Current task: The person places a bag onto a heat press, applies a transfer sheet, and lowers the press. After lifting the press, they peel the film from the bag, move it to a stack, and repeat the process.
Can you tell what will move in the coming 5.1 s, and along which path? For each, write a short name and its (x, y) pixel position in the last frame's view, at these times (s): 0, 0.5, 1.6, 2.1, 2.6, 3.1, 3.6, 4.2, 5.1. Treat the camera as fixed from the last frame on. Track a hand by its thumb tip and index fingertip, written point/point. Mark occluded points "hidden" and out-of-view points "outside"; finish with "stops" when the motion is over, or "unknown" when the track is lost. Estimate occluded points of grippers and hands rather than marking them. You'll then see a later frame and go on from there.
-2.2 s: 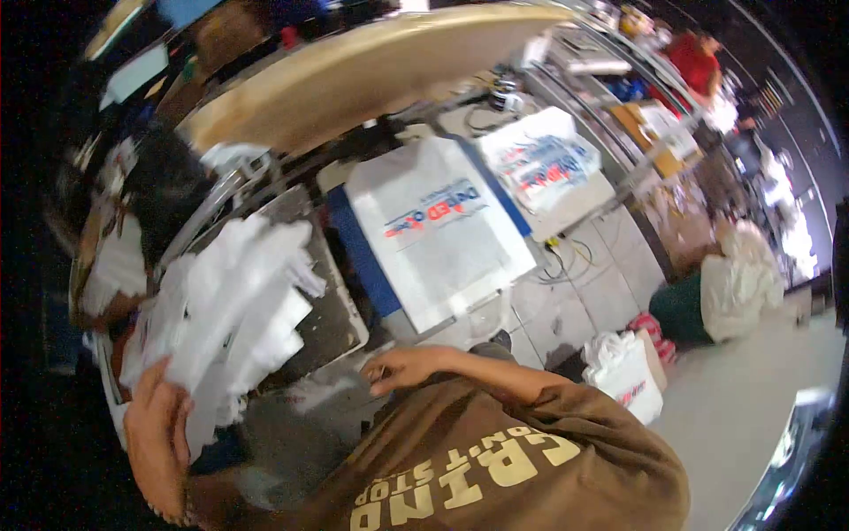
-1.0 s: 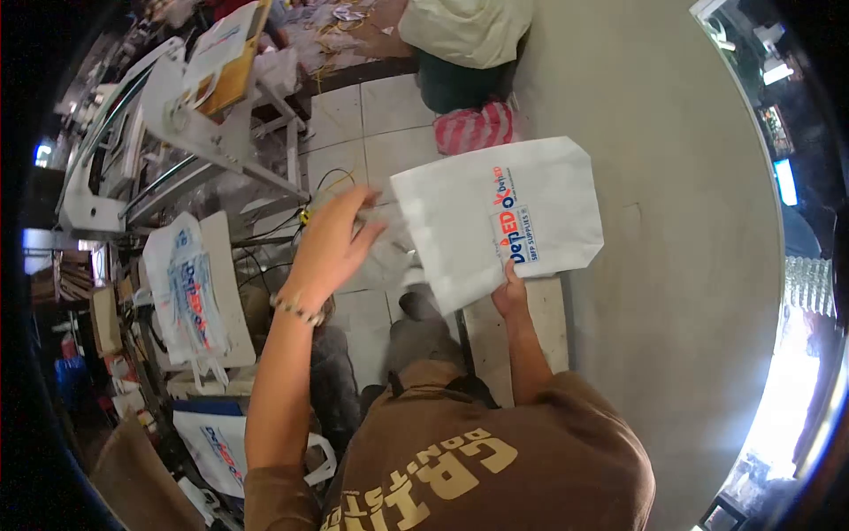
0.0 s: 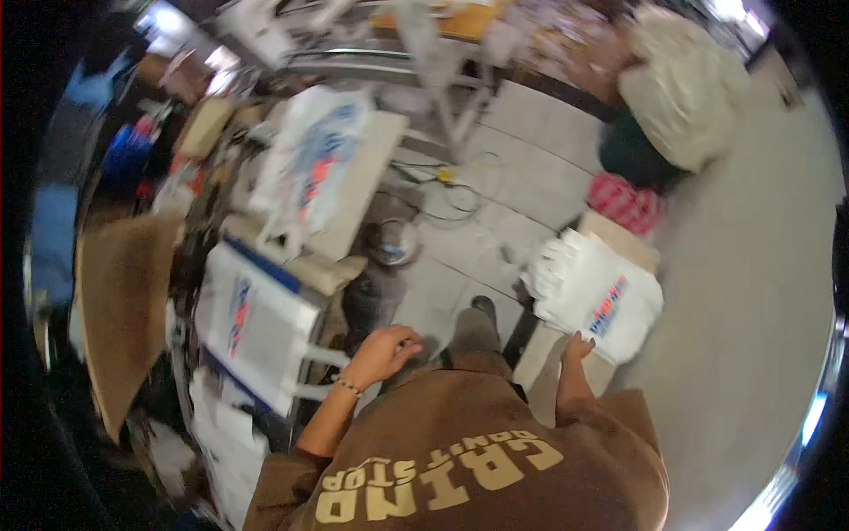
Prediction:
white tote bag with printed logo: (604, 300) (500, 257) stops
small crumpled white cloth: (224, 401) (224, 401) (207, 364) (240, 330) (241, 341) (232, 326) (234, 276) (210, 377) (215, 400)
left hand: (417, 344)/(414, 334) (227, 342)/(208, 335) (216, 360)/(210, 352) (245, 329)/(239, 325) (250, 338)/(244, 336) (247, 317)/(245, 317) (248, 278)/(240, 270) (204, 382)/(201, 383) (229, 350)/(218, 348)
right hand: (578, 326)/(591, 331) (284, 320)/(277, 308) (259, 329)/(246, 305) (266, 302)/(257, 277) (267, 302)/(251, 263) (270, 302)/(253, 263) (271, 303)/(256, 264) (268, 304)/(253, 280) (266, 304)/(253, 277)

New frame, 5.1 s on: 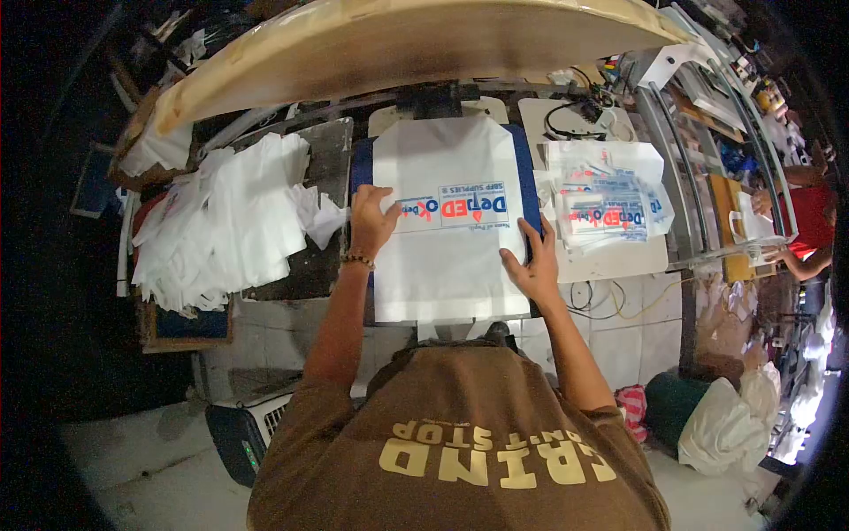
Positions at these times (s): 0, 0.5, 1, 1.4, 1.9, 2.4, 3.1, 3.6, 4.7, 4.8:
small crumpled white cloth: (318, 215) (318, 215) (323, 215) (422, 244) (461, 204) (495, 225) (347, 187) (316, 199) stops
left hand: (396, 203)/(388, 185) (511, 232)/(509, 205) (322, 219)/(321, 211) (394, 251)/(383, 221) (458, 205)/(465, 195) (490, 233)/(501, 228) (345, 185)/(340, 181) (374, 171)/(371, 164) (500, 176)/(504, 171) (498, 183)/(501, 180)
right hand: (505, 249)/(525, 219) (507, 248)/(526, 217) (505, 251)/(526, 219) (417, 245)/(418, 231) (506, 241)/(522, 209) stops

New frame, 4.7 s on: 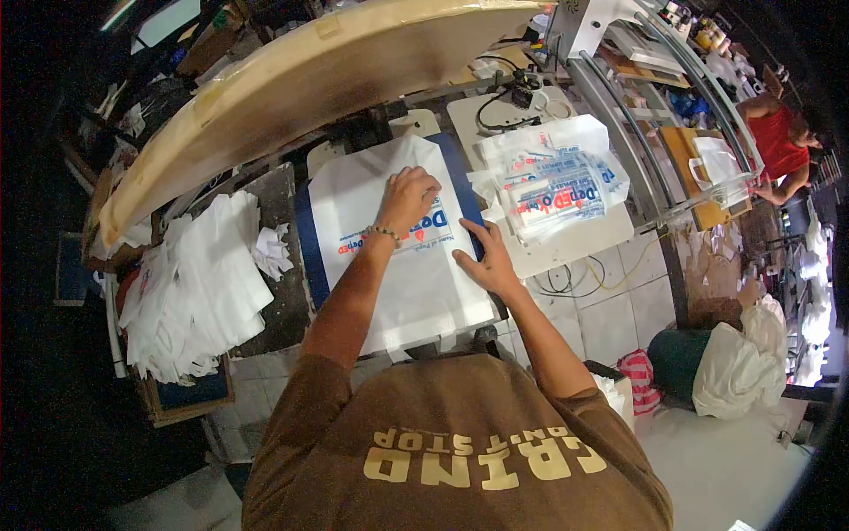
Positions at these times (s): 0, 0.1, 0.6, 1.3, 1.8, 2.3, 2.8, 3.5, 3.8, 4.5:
left hand: (433, 190)/(436, 185) (432, 198)/(434, 194) (420, 227)/(422, 222) (407, 228)/(405, 210) (341, 277)/(341, 257) (363, 225)/(360, 222) (363, 221)/(362, 219) (453, 242)/(446, 229) (447, 244)/(446, 228) (447, 239)/(443, 235)

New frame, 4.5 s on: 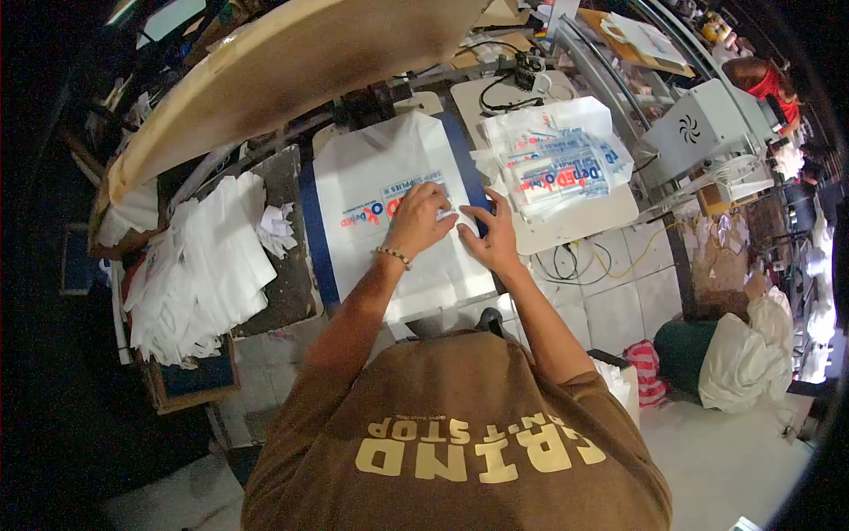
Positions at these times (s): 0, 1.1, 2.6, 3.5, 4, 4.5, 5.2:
clear transfer film: (395, 206) (397, 204) (390, 190) (371, 191) (369, 193) (359, 192) (341, 192)
left hand: (449, 210)/(445, 206) (429, 191)/(426, 191) (391, 160)/(388, 162) (373, 157)/(372, 160) (367, 160)/(365, 162) (359, 158)/(355, 160) (335, 154)/(332, 153)

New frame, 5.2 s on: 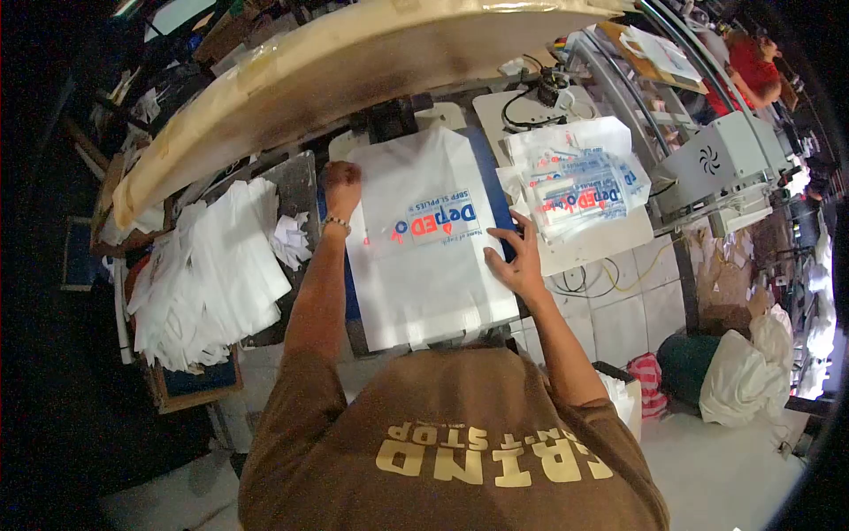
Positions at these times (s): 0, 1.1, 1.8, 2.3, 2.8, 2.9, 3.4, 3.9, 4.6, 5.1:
white tote bag with printed logo: (424, 239) (407, 236) (669, 384) (637, 451) (615, 450) (609, 413) stops
plain white tote bag: hidden hidden hidden hidden (241, 259) (241, 259) (241, 259) (230, 264) (237, 315) (379, 280)
left hand: (356, 166)/(352, 165) (285, 328)/(288, 331) (349, 370)/(342, 370) (328, 376)/(320, 373) (333, 394)/(326, 389) (339, 390)/(334, 388) (276, 296)/(258, 282) (193, 299)/(196, 303) (221, 353)/(210, 347) (309, 299)/(308, 279)
right hand: (489, 248)/(493, 229) (485, 266)/(511, 232) (622, 400)/(636, 401) (587, 434)/(580, 446) (553, 423)/(563, 413) (562, 425)/(570, 427) (401, 431)/(432, 420) (234, 333)/(251, 345) (235, 362)/(236, 349) (449, 330)/(423, 337)

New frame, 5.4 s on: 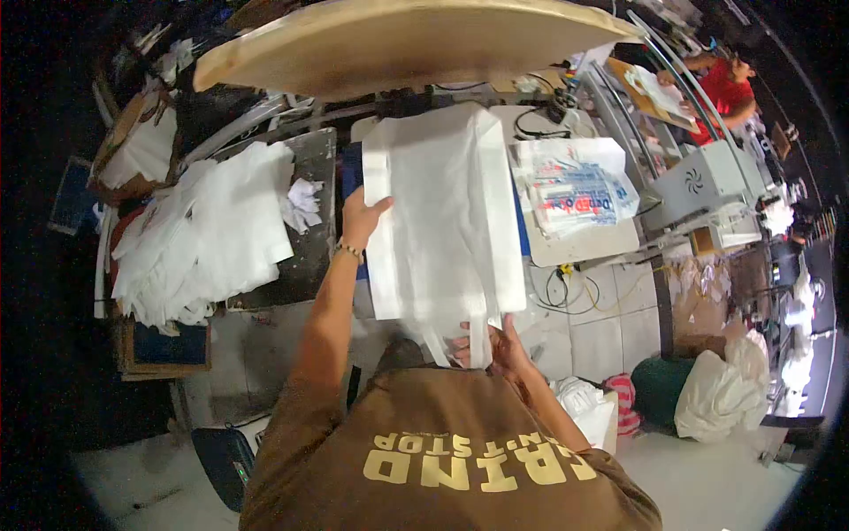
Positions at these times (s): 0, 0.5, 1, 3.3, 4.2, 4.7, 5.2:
transfer sheet with red and blue logo: (580, 194) (580, 194) (582, 196) (438, 203) hidden hidden hidden
heat press upper platen with handle: (418, 46) (418, 46) (418, 46) hidden (423, 219) (373, 228) (365, 216)
left hand: (388, 195)/(378, 186) (391, 193)/(365, 177) (457, 244)/(442, 207) unknown
right hand: (501, 312)/(464, 323) (548, 242)/(552, 253) (545, 210)/(559, 202) unknown

